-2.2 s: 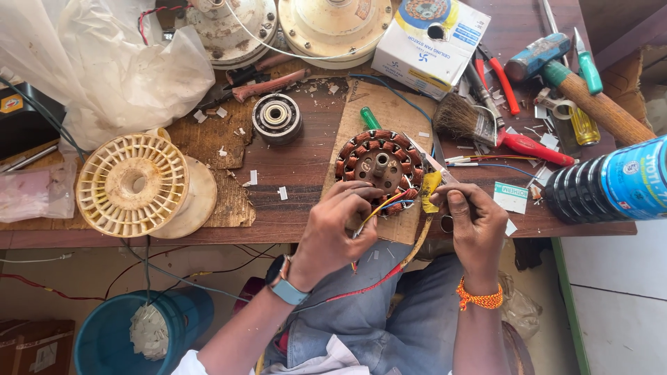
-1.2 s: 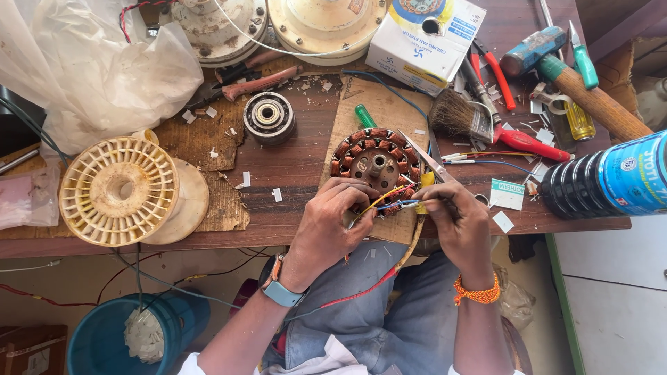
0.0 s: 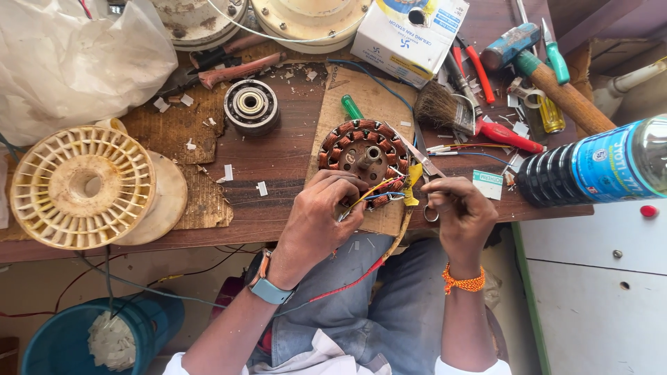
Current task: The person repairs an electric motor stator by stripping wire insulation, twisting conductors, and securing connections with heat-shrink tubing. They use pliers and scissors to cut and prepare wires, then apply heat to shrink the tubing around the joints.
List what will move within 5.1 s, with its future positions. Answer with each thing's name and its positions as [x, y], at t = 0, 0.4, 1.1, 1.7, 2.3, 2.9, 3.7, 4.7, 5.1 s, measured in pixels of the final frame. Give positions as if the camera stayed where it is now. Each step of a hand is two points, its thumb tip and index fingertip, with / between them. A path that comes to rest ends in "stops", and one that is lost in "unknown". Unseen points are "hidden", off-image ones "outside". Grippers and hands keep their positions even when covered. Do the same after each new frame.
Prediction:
left hand: [364, 205]/[355, 196] [366, 207]/[357, 199] [366, 202]/[356, 195] [392, 200]/[398, 180] [394, 213]/[397, 197] [395, 209]/[394, 199] [388, 201]/[390, 188] [383, 197]/[389, 179] [383, 192]/[387, 169]
right hand: [432, 189]/[433, 184] [416, 195]/[419, 190] [478, 199]/[457, 195] [414, 201]/[425, 191] [404, 206]/[409, 197] [400, 204]/[408, 202] [395, 196]/[401, 195] [409, 189]/[409, 184] [418, 181]/[434, 144]

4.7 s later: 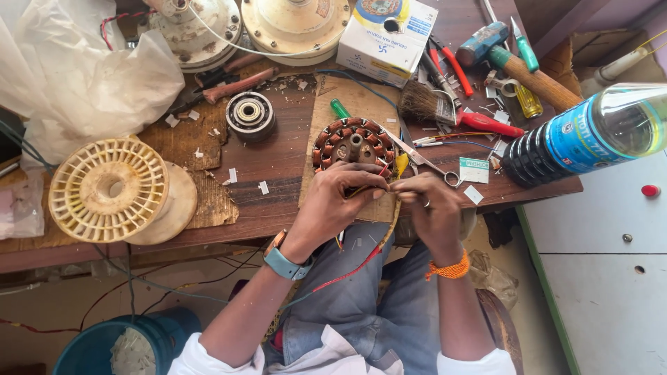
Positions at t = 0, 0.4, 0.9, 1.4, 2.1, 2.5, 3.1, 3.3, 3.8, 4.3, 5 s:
steel scissors: [416, 157] [416, 158] [453, 215] [384, 252] [373, 246] [369, 242] [372, 244] [370, 243] [376, 239] [374, 228] [453, 165]
left hand: [381, 195]/[385, 177] [379, 188]/[381, 166] [378, 198]/[381, 185] [372, 193]/[373, 183] [353, 195]/[342, 183] [353, 198]/[338, 186] [360, 198]/[338, 177] [359, 198]/[339, 172] [358, 198]/[338, 167] [359, 197]/[339, 169] [378, 199]/[377, 185]
right hand: [407, 186]/[406, 182] [415, 179]/[427, 142] [442, 230]/[441, 208] [385, 268]/[372, 250] [373, 262]/[363, 244] [371, 261]/[365, 233] [376, 264]/[370, 239] [371, 260]/[371, 233] [377, 254]/[378, 224] [376, 249]/[381, 218] [470, 167]/[477, 149]

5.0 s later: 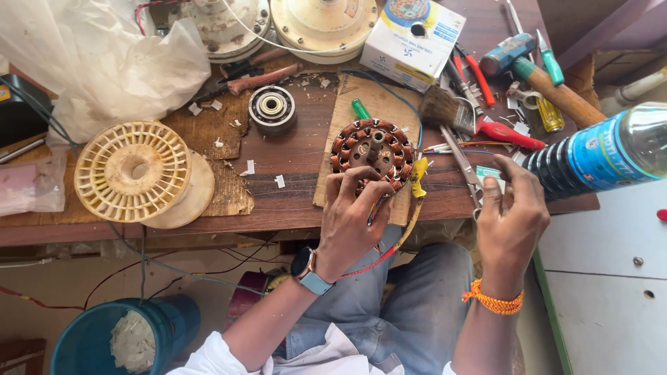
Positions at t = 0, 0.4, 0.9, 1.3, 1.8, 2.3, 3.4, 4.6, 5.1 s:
left hand: [389, 202]/[390, 188] [392, 203]/[395, 189] [395, 202]/[396, 192] [393, 203]/[399, 192] [397, 203]/[403, 190] [400, 204]/[411, 188] [402, 206]/[407, 196] [404, 208]/[414, 196] [390, 205]/[402, 195]
right hand: [484, 177]/[493, 159] [405, 197]/[407, 185] [408, 196]/[418, 192] [405, 204]/[412, 191] [412, 199]/[415, 191] [414, 206]/[425, 187] [419, 204]/[419, 195] [485, 239]/[478, 243] [442, 267]/[424, 275]

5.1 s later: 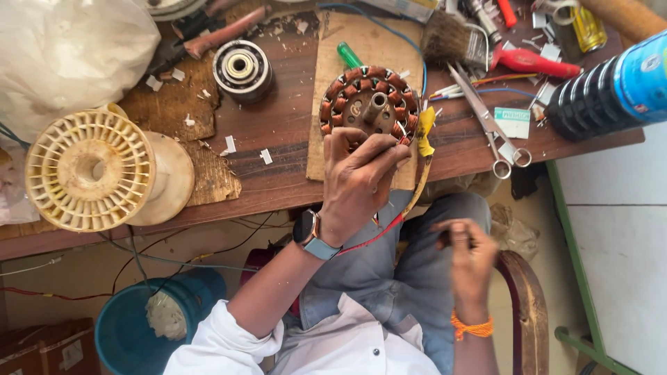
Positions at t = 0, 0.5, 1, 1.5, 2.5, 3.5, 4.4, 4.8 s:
copper-wound motor stator with lead wires: [370, 110] [369, 111] [365, 108] [364, 112] [362, 116] stops
yellow-taped heating tool with cable: [426, 129] [426, 129] [426, 129] [424, 125] [448, 131] stops
left hand: [396, 162]/[409, 149] [393, 167]/[385, 149] [400, 149]/[404, 134] [409, 151]/[408, 134] [414, 140]/[402, 138] [413, 148]/[403, 145] stops
right hand: [457, 219]/[438, 228] [425, 156]/[428, 145] [427, 130]/[432, 136] [423, 147]/[434, 123] [441, 139]/[445, 131] [441, 152]/[441, 148] stops

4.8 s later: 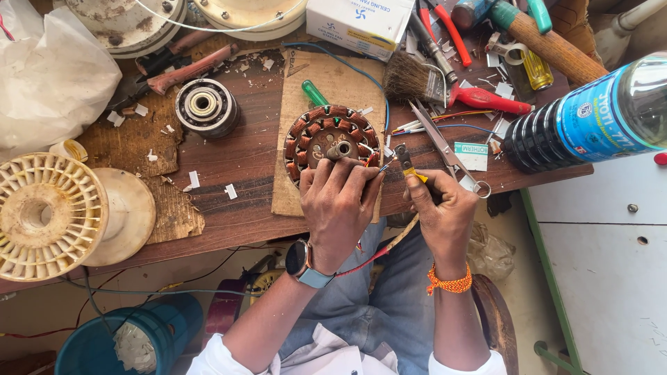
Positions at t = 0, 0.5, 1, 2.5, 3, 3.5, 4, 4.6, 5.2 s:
yellow-taped heating tool with cable: [410, 171] [412, 171] [413, 171] [414, 171] [413, 171] [414, 171] [413, 170] [414, 171] [419, 145]
left hand: [382, 175]/[373, 172] [385, 175]/[375, 172] [386, 173]/[376, 172] [387, 174]/[377, 173] [387, 174]/[377, 173] [387, 173]/[377, 172] [389, 173]/[379, 172] [388, 173]/[378, 172] [389, 174]/[377, 157]
right hand: [409, 176]/[409, 175] [412, 176]/[412, 175] [413, 177]/[415, 175] [413, 174]/[416, 175] [414, 174]/[416, 174] [414, 173]/[416, 174] [414, 174]/[417, 174] [414, 175]/[418, 175] [420, 146]/[416, 150]

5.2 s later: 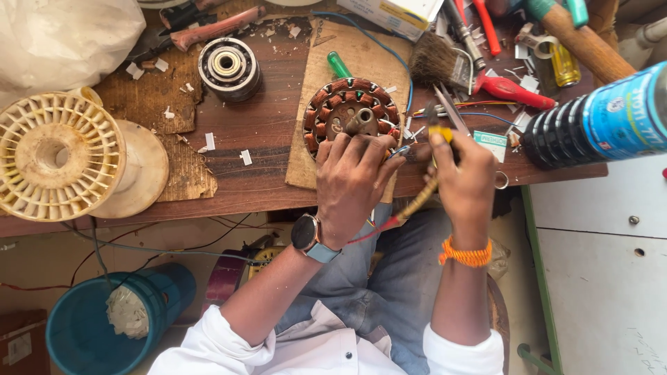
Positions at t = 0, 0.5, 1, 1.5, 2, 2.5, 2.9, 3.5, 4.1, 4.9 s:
steel scissors: [464, 135] [464, 135] [467, 144] [456, 213] [424, 210] [421, 195] [420, 190] [418, 182] [662, 273] [420, 201]
yellow-taped heating tool with cable: [437, 131] [421, 146] stops
right hand: [433, 136]/[428, 140] [500, 143]/[498, 135] [467, 161]/[485, 129] [453, 226]/[455, 207] [425, 237]/[433, 195] [425, 229]/[431, 180] [425, 225]/[433, 179] [429, 228]/[434, 179] [584, 268]/[630, 228] [423, 217]/[427, 184]

